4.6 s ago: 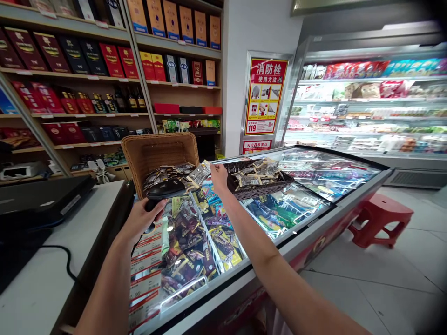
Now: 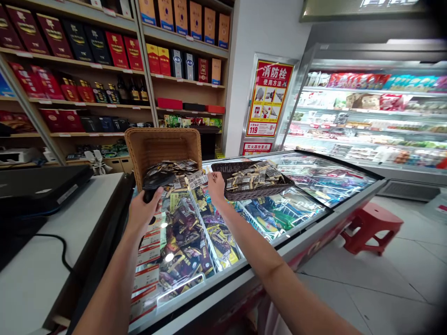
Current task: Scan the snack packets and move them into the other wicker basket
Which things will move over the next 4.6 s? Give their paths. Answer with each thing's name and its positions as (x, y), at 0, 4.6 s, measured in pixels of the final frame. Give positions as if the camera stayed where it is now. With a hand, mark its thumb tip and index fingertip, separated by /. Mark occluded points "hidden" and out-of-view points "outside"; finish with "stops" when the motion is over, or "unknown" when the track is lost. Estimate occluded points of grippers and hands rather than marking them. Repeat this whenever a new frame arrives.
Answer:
black barcode scanner: (158, 181) (182, 190)
left hand: (166, 189)/(160, 201) (185, 201)/(171, 210)
right hand: (209, 174)/(209, 177) (216, 184)/(215, 186)

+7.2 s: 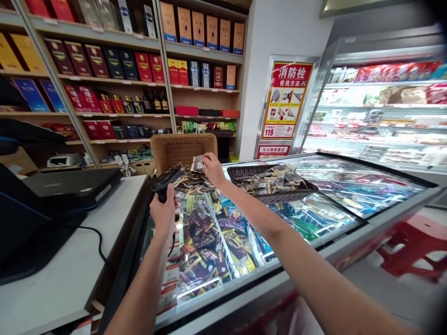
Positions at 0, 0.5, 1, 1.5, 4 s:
black barcode scanner: hidden (194, 188) (198, 191) (198, 190) (202, 190)
clear snack packet with tan ends: (199, 164) (222, 187) (226, 186) (226, 187) hidden
right hand: (206, 164)/(199, 166) (234, 187)/(232, 188) (240, 187)/(238, 186) (240, 187)/(238, 186) (236, 180)/(235, 180)

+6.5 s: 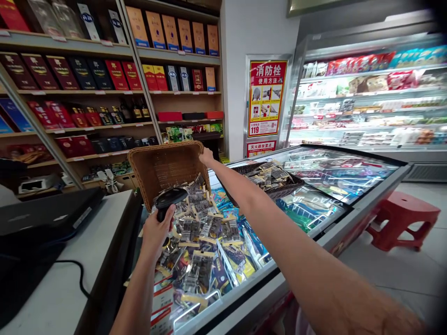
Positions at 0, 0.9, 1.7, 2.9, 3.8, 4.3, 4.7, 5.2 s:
black barcode scanner: (170, 198) (174, 199) (178, 202) (178, 202) (169, 233) (186, 292) (207, 285) (207, 273)
clear snack packet with tan ends: hidden (222, 229) (215, 196) hidden hidden hidden hidden hidden
clear snack packet with tan ends: hidden hidden hidden hidden (216, 244) (231, 224) stops
left hand: (175, 205)/(171, 218) (182, 204)/(175, 215) (183, 209)/(173, 223) (184, 209)/(173, 223) (172, 249)/(155, 267) (194, 324)/outside (218, 317)/outside (216, 299)/(194, 322)
right hand: (200, 155)/(198, 152) (223, 235)/(227, 221) (216, 191)/(221, 192) (218, 193)/(221, 192) (205, 264)/(213, 241) (231, 232)/(235, 221) (230, 219)/(237, 218) (231, 217)/(237, 217)

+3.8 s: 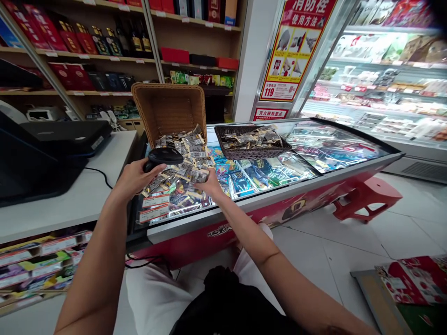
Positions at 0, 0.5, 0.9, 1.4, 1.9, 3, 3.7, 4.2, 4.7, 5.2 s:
black barcode scanner: (164, 156) (174, 186) (187, 185) (188, 180) (190, 128) (181, 183) (194, 193) (201, 198) (206, 202) (203, 158)
clear snack packet with tan ends: (200, 176) (213, 160) (216, 164) (215, 164) hidden hidden hidden hidden hidden hidden
clear snack packet with tan ends: hidden hidden hidden hidden hidden (221, 171) (222, 166) (225, 170) (226, 176) (223, 150)
left hand: (166, 166)/(153, 176) (176, 198)/(160, 209) (191, 197)/(176, 207) (191, 191)/(178, 203) (197, 132)/(187, 144) (186, 193)/(178, 204) (197, 204)/(189, 215) (205, 210)/(196, 219) (209, 215)/(199, 225) (207, 168)/(195, 177)
right hand: (190, 185)/(198, 174) (211, 165)/(216, 160) (212, 157)/(219, 159) (214, 157)/(219, 159) (236, 124)/(237, 122) (215, 165)/(219, 167) (222, 158)/(227, 163) (224, 163)/(229, 166) (226, 169)/(229, 171) (223, 140)/(227, 146)

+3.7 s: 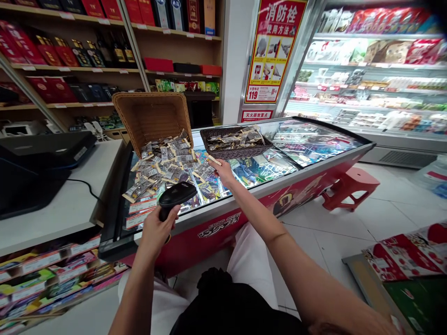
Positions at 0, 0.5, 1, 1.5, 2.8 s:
black barcode scanner: (177, 195) (185, 199) (190, 203) (184, 161) (121, 160)
clear snack packet with tan ends: (206, 167) (209, 172) (210, 177) (206, 152) hidden
left hand: (180, 205)/(173, 217) (189, 210)/(182, 220) (192, 215)/(185, 226) (188, 170)/(179, 180) (128, 163)/(126, 175)
right hand: (205, 160)/(211, 164) (207, 164)/(213, 167) (209, 170)/(213, 172) (205, 144)/(210, 149) unknown

